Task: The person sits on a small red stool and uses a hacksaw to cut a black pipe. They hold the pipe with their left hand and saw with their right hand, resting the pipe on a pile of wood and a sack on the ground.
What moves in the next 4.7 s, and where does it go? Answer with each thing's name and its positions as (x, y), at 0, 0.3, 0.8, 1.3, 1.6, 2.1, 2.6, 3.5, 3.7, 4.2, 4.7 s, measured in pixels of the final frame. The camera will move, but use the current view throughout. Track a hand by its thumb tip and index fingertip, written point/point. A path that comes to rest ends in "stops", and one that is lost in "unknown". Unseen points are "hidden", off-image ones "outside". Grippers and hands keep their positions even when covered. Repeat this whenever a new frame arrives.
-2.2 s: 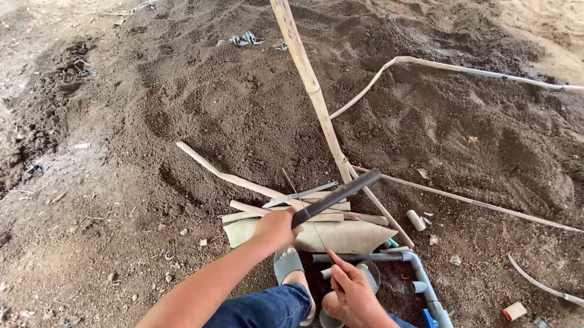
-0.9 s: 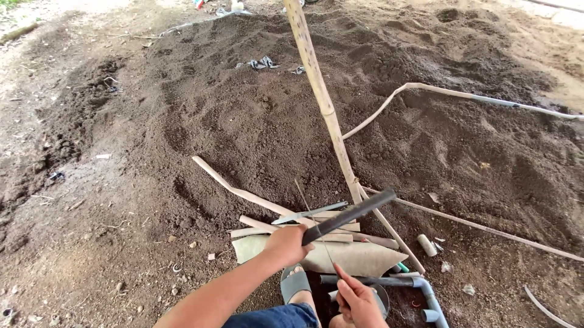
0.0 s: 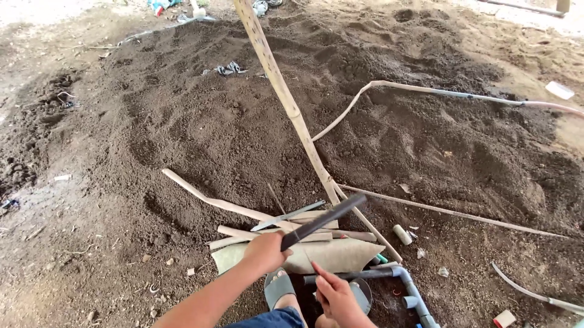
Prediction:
black pipe: (299, 233) (303, 234) (304, 233) (305, 233) (306, 234) (302, 234) (308, 239) (309, 242) (304, 234) (311, 241) (305, 233)
left hand: (290, 252)/(281, 249) (294, 253)/(285, 251) (293, 253)/(286, 246) (295, 253)/(288, 248) (294, 254)/(288, 250) (293, 254)/(285, 248) (298, 258)/(290, 252) (297, 261)/(292, 254) (294, 253)/(287, 247) (298, 260)/(290, 252) (294, 252)/(288, 247)
right hand: (319, 280)/(313, 264) (320, 276)/(313, 259) (317, 272)/(311, 257) (319, 272)/(312, 258) (318, 268)/(312, 253) (319, 276)/(313, 260) (321, 271)/(315, 256) (321, 272)/(315, 257) (323, 277)/(315, 263) (321, 270)/(315, 255) (323, 276)/(317, 261)

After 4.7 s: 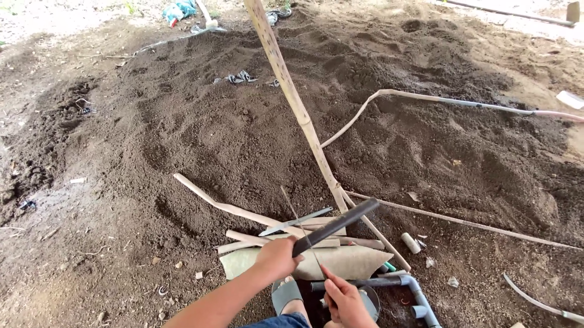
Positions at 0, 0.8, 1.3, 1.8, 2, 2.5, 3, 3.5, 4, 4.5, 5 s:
black pipe: (311, 240) (312, 229) (311, 222) (301, 219) (302, 232) (297, 241) (282, 251) (251, 274) (246, 280) stops
hacksaw blade: (307, 238) (312, 236) (306, 214) (306, 233) (297, 219) (306, 239) (291, 274) (256, 286) (258, 297) (249, 283) (246, 283)
left hand: (300, 258)/(294, 253) (301, 249)/(294, 244) (298, 241)/(291, 235) (292, 239)/(284, 237) (291, 251)/(285, 247) (289, 256)/(281, 247) (275, 265)/(270, 259) (243, 290)/(237, 294) (241, 297)/(235, 293) stops
right hand: (329, 283)/(322, 268) (331, 278)/(324, 263) (326, 263)/(320, 246) (325, 282)/(318, 262) (320, 273)/(312, 254) (322, 281)/(314, 260) (312, 319)/(302, 298) outside/(284, 320) outside/(284, 324) (281, 315)/(275, 307) (275, 313)/(268, 306)

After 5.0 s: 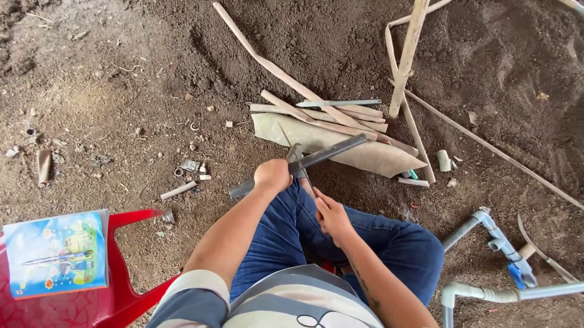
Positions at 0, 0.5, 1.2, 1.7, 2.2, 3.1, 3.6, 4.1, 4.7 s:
left hand: (287, 176)/(283, 172) (289, 176)/(283, 171) (289, 178)/(284, 172) (289, 183)/(282, 183) (291, 180)/(284, 178) (290, 182)/(286, 175) (293, 184)/(288, 175) (290, 184)/(286, 184) (290, 182)/(286, 182)
right hand: (319, 200)/(314, 191) (319, 204)/(313, 195) (319, 198)/(314, 189) (316, 200)/(311, 188) (316, 200)/(310, 189) (318, 203)/(313, 194) (320, 210)/(315, 199) (318, 213)/(313, 195) (312, 203)/(307, 192)

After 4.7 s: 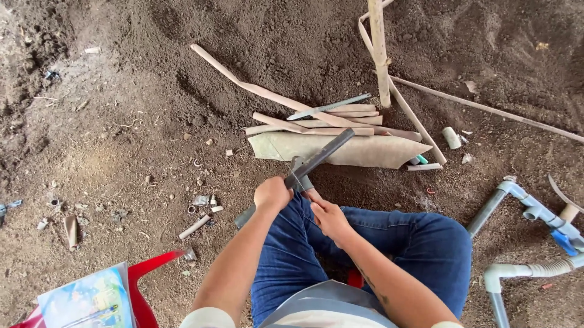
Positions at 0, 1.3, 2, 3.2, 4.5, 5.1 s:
hacksaw blade: (293, 174) (311, 188) (300, 165) (310, 181) (301, 169) (304, 172)
right hand: (314, 205)/(306, 195) (334, 219)/(328, 211) (322, 197)/(316, 188) (335, 217)/(329, 212) (321, 200)/(315, 193) (327, 205)/(321, 197)

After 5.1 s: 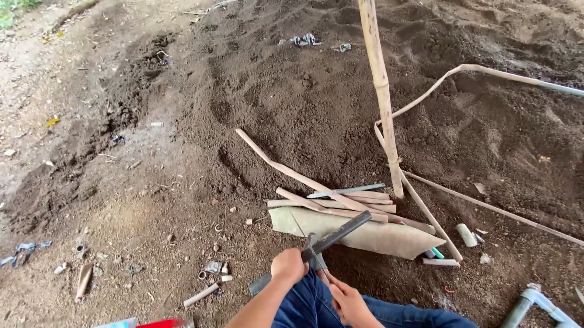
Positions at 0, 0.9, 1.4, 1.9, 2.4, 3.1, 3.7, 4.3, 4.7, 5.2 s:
right hand: (333, 287)/(327, 278) (331, 279)/(328, 271) (334, 285)/(329, 275) (333, 287)/(328, 276) (327, 283)/(324, 276) (335, 291)/(329, 284) (324, 278)/(323, 270) (328, 279)/(325, 270) (328, 273)/(325, 264) (327, 271)/(324, 265)

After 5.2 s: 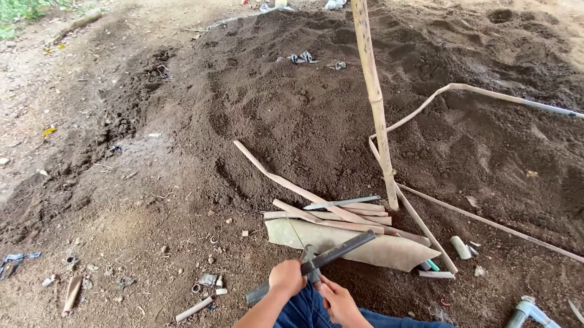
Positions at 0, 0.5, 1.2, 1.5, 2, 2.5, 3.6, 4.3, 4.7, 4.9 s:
hacksaw blade: (307, 254) (309, 258) (314, 267) (308, 254) (309, 259) (311, 263) (308, 263) (306, 256) (305, 255) (311, 267)
right hand: (322, 284)/(319, 277) (320, 289)/(317, 279) (333, 304)/(329, 296) (324, 293)/(322, 289) (326, 296)/(322, 287) (329, 299)/(325, 292) (327, 299)/(322, 291) (320, 292)/(318, 283) (322, 289)/(318, 281) (330, 307)/(326, 298)

